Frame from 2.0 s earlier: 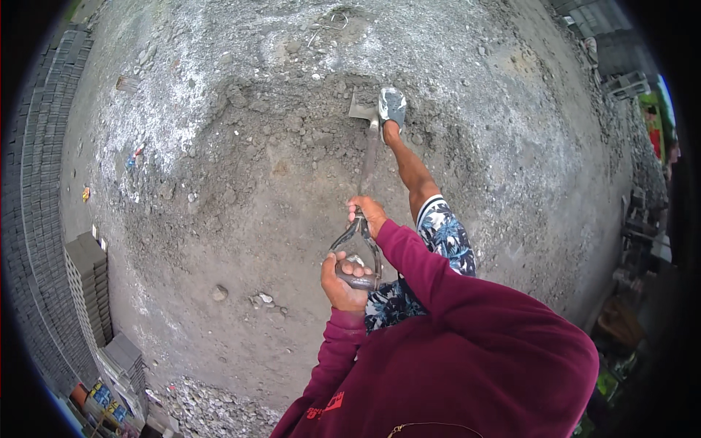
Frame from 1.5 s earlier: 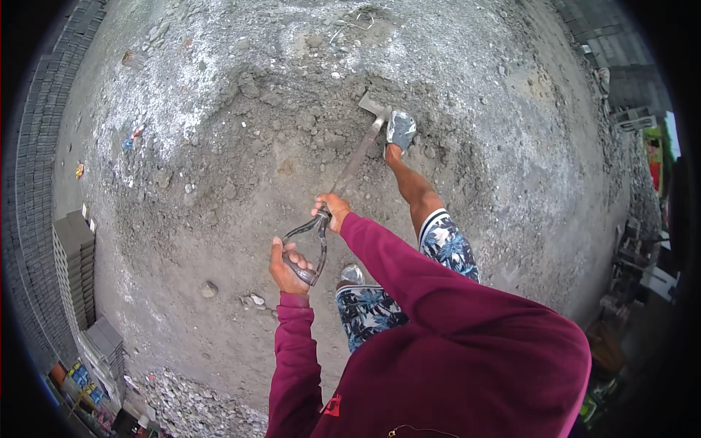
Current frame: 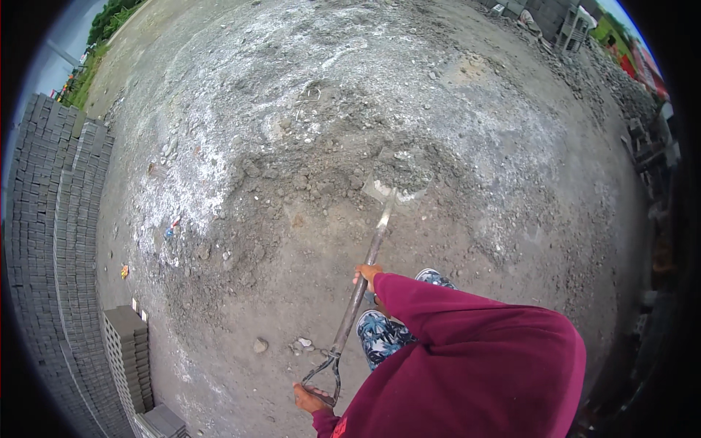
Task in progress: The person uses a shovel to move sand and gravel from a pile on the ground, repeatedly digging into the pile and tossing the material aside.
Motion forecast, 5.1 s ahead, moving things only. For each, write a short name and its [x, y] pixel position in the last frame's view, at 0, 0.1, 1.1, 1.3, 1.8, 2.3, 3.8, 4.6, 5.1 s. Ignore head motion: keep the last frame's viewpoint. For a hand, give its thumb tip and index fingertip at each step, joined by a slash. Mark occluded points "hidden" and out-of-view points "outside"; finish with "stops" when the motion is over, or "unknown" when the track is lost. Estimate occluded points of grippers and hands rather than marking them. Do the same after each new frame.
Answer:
metal shovel with D-handle: [367, 266] [388, 298] [551, 347] [520, 329] [421, 286] [368, 233] [340, 214] [354, 218] [360, 200]
left hand: [293, 384]/[310, 389] [300, 401]/[316, 407] [563, 343]/[551, 341] [523, 358]/[513, 362] [416, 379]/[428, 380] [366, 293]/[377, 294] [317, 269]/[330, 268] [340, 299]/[356, 299] [349, 283]/[363, 282]
right hand: [356, 267]/[359, 268] [375, 294]/[376, 296] [544, 328]/[541, 331] [507, 309]/[503, 311] [408, 293]/[410, 294] [368, 255]/[371, 259] [336, 238]/[337, 241] [351, 210]/[355, 213] [354, 186]/[357, 189]

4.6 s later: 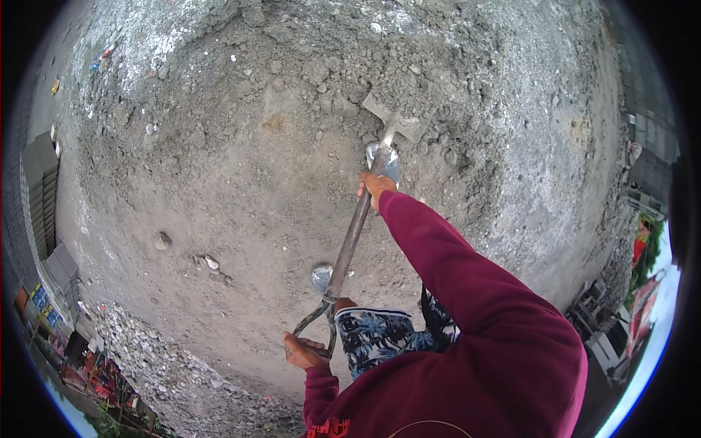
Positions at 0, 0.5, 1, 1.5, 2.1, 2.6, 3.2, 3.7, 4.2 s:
metal shovel with D-handle: [361, 210] [387, 188] [419, 235] [322, 365] [432, 432] [404, 408] [345, 346] [351, 319] [353, 287]
left hand: [283, 334]/[302, 343] [300, 297]/[318, 307] [272, 336]/[290, 343] [223, 427]/[235, 429] outside outside [301, 410]/[311, 412] [309, 372]/[320, 377] [299, 351]/[311, 358]
right hand: [363, 177]/[363, 179] [391, 149]/[392, 154] [434, 184]/[432, 186] [323, 336]/[323, 331] [445, 412]/[442, 409] [401, 378]/[398, 376] [331, 332]/[338, 332] [332, 337]/[334, 332] [326, 317]/[326, 317]

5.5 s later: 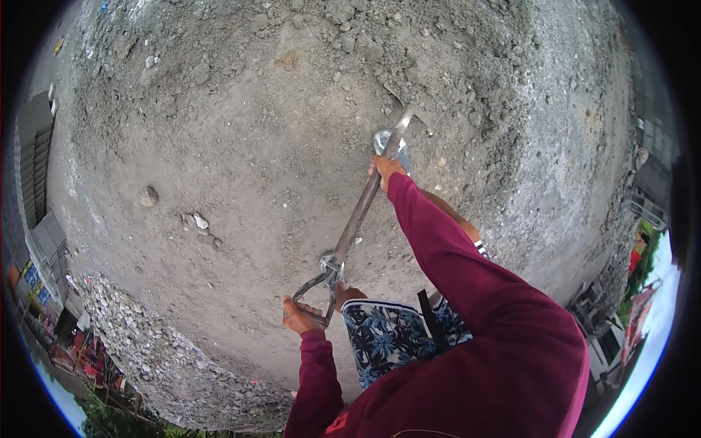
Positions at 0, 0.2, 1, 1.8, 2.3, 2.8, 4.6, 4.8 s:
metal shovel with D-handle: [367, 197] [369, 194] [356, 336] outside [407, 403] [343, 319] [323, 146] [331, 144]
left hand: [283, 298]/[301, 308] [282, 304]/[298, 310] [245, 403]/[258, 405] outside outside [295, 392]/[305, 396] [235, 272]/[250, 280] [242, 272]/[256, 279]
right hand: [371, 160]/[373, 164] [376, 157]/[375, 163] [364, 297]/[364, 293] [444, 424]/[442, 425] [416, 364]/[413, 363] [333, 304]/[343, 297] [323, 118]/[328, 124] [336, 114]/[339, 119]

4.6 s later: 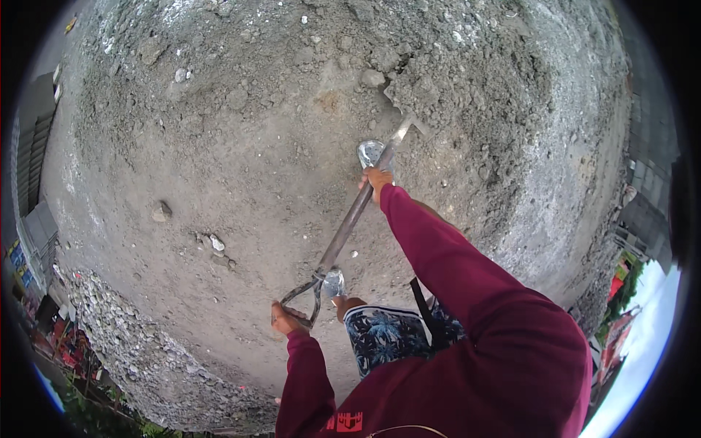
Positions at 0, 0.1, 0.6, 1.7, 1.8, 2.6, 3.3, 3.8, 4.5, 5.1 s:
metal shovel with D-handle: [363, 199] [373, 201] [395, 306] outside outside [460, 429] [485, 413] [478, 406] [483, 400] [465, 401]
left hand: [272, 306]/[286, 314] [281, 307]/[295, 314] [280, 377]/[293, 380] outside outside outside [497, 410]/[492, 401] [452, 416]/[450, 408] outside/[390, 437] outside
right hand: [362, 169]/[364, 173] [376, 167]/[376, 171] [416, 252]/[416, 252] [448, 423]/[446, 419] [445, 421]/[443, 417] [460, 415]/[454, 411] [478, 420]/[488, 416] [462, 412]/[470, 406] [491, 402]/[499, 397] [457, 411]/[462, 406]

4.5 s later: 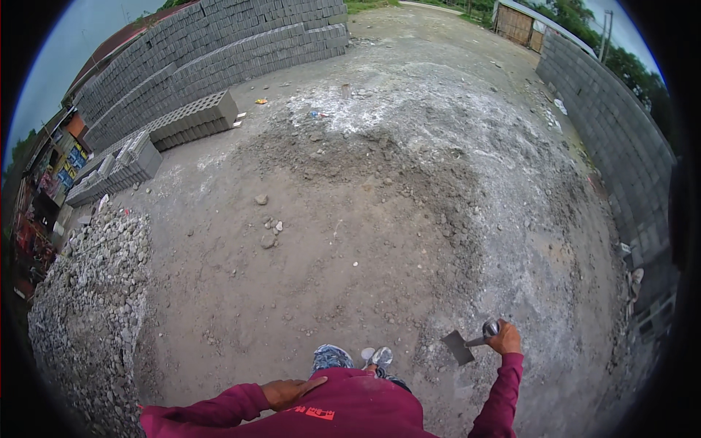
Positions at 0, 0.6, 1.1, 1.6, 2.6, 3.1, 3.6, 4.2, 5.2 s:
metal shovel with D-handle: [476, 342] [454, 383] [460, 390] [445, 411] [430, 408] [423, 406] [438, 421] [448, 417] [439, 408]
left hand: [310, 403]/[324, 376] [281, 404]/[299, 397] [385, 432]/[425, 398] unknown
right hand: [489, 337]/[498, 328] [445, 417]/[453, 412] [435, 407]/[441, 401] [405, 420]/[413, 414] [402, 418]/[415, 415] [390, 414]/[406, 413] [409, 430]/[425, 428] outside [446, 426]/[460, 424]

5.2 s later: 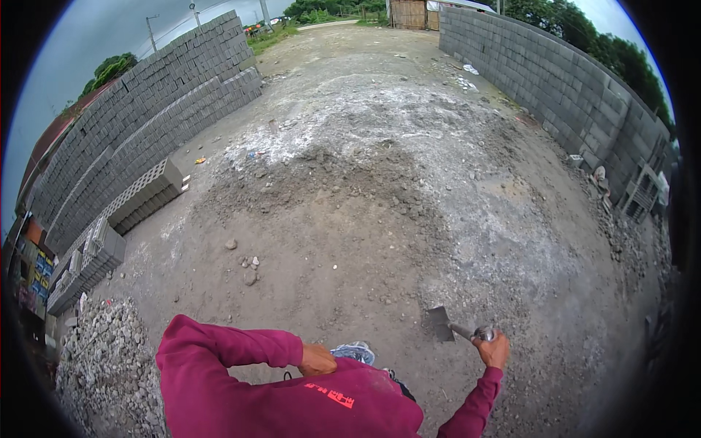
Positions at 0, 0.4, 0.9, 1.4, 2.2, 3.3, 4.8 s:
metal shovel with D-handle: [461, 331] [464, 337] [451, 346] [427, 363] [427, 367] [427, 362] [435, 373]
left hand: [318, 382]/[319, 372] [307, 395]/[312, 386] [304, 387]/[312, 380] [275, 379]/[277, 369] [249, 373]/[253, 366] [252, 368]/[253, 359] [268, 361]/[267, 360]
right hand: [477, 341]/[489, 336] [477, 351]/[490, 346] [462, 374]/[472, 370] [445, 397]/[454, 390] [467, 373]/[474, 375] [448, 381]/[459, 378] [440, 388]/[455, 390]

